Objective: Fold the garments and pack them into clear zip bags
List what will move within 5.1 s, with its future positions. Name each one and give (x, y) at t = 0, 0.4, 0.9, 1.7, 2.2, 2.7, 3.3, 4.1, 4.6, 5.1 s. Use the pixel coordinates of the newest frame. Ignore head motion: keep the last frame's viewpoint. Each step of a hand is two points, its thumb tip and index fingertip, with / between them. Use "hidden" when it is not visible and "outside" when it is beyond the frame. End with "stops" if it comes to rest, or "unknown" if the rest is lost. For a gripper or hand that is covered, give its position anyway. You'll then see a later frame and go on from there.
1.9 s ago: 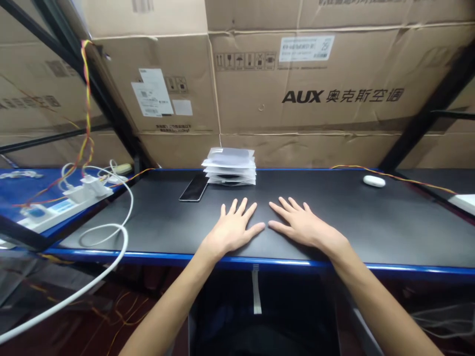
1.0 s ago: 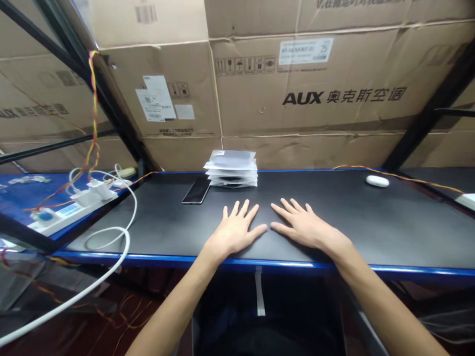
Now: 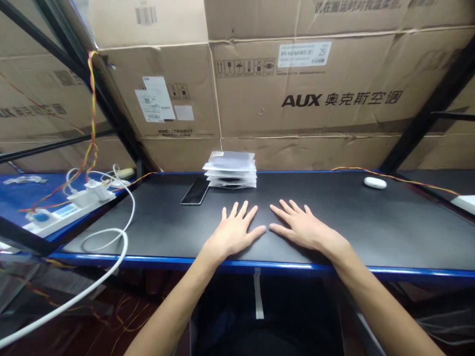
clear zip bag with white label: (232, 159) (232, 159) (232, 159) (232, 159) (237, 159) (270, 197) (271, 198) (268, 195) (270, 193) (262, 195)

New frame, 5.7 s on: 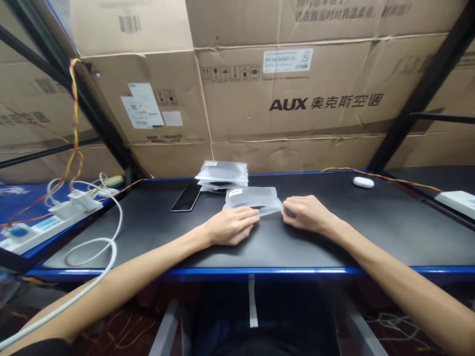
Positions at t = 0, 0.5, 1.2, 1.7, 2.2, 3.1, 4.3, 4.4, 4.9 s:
clear zip bag with white label: (253, 200) (255, 201) (261, 199) (271, 195) (273, 190) (279, 184) stops
navy blue garment: (254, 202) (255, 204) (258, 214) (262, 229) (263, 225) (260, 201) (254, 204) (256, 207) (266, 211)
left hand: (250, 226)/(259, 220) (252, 210)/(253, 204) (248, 214)/(258, 211) (235, 226)/(245, 228) (247, 220)/(246, 224) (248, 215)/(254, 205) (233, 193)/(238, 188) (232, 200)/(238, 201) (260, 220)/(253, 207)
right hand: (287, 211)/(289, 216) (280, 217)/(281, 219) (279, 218)/(269, 206) (293, 206)/(290, 204) (280, 202)/(279, 200) (280, 192)/(276, 192) (277, 223)/(266, 209) (282, 223)/(271, 208) (279, 205)/(273, 202)

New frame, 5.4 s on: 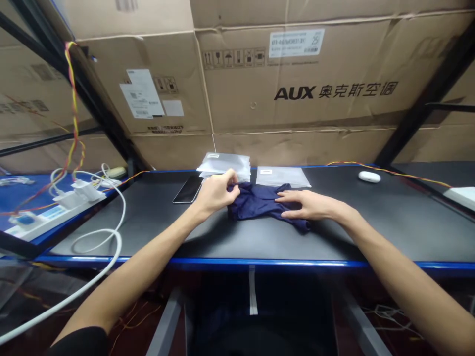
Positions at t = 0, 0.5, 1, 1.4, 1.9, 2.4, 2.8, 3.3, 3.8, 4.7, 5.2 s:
navy blue garment: (264, 204) (258, 203) (259, 204) (260, 210) (262, 220) (261, 218) (261, 220) (260, 224) stops
left hand: (237, 189)/(237, 185) (215, 201)/(216, 203) (235, 201)/(237, 196) (223, 227)/(225, 225) (237, 206)/(245, 203) (240, 188)/(243, 186) (238, 187)/(241, 188) (257, 221)/(260, 200) (257, 221)/(259, 201) (226, 173)/(236, 166) (226, 169)/(236, 160)
right hand: (282, 217)/(274, 201) (287, 217)/(279, 202) (289, 214)/(291, 212) (299, 229)/(297, 228) (294, 207)/(289, 201) (293, 186)/(295, 188) (292, 182)/(294, 182) (270, 219)/(263, 196) (271, 221)/(264, 198) unknown

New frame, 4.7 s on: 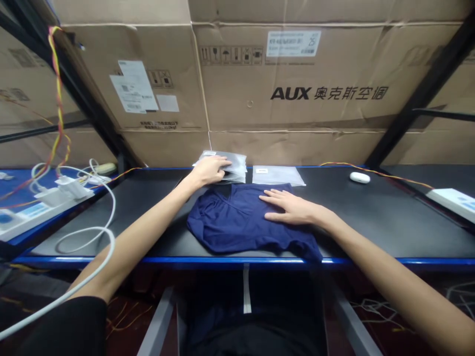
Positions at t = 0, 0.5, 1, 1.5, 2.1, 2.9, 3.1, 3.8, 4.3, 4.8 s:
clear zip bag with white label: (225, 161) (226, 161) (253, 176) (259, 197) (257, 197) (255, 195) (255, 195) (247, 193) stops
left hand: (221, 171)/(232, 164) (221, 167)/(231, 159) (243, 184)/(256, 174) (233, 214)/(253, 199) (223, 206)/(228, 204) (223, 207)/(224, 208) (222, 206)/(225, 208) (211, 195)/(218, 198) (220, 199)/(231, 197) (250, 208)/(254, 189)

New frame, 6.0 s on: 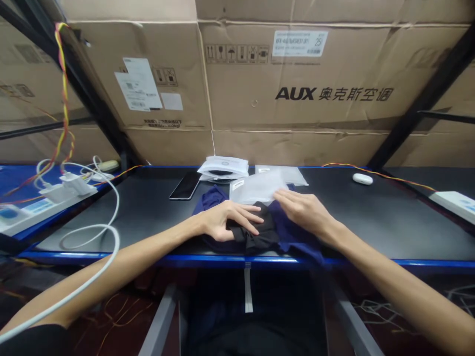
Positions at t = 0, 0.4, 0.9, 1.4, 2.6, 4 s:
clear zip bag with white label: (258, 187) (278, 178) (274, 173) (278, 173) stops
black garment: (254, 228) (253, 225) (251, 221) (266, 201) (284, 194) (263, 207)
left hand: (230, 233)/(258, 237) (229, 227)/(257, 230) (227, 227)/(261, 214) (247, 204)/(263, 189) (272, 196)/(274, 188) (250, 215)/(247, 203)
right hand: (284, 201)/(272, 199) (304, 187)/(297, 186) (293, 182)/(290, 182) (286, 211)/(278, 201) (300, 209)/(288, 201) (292, 214)/(284, 208)

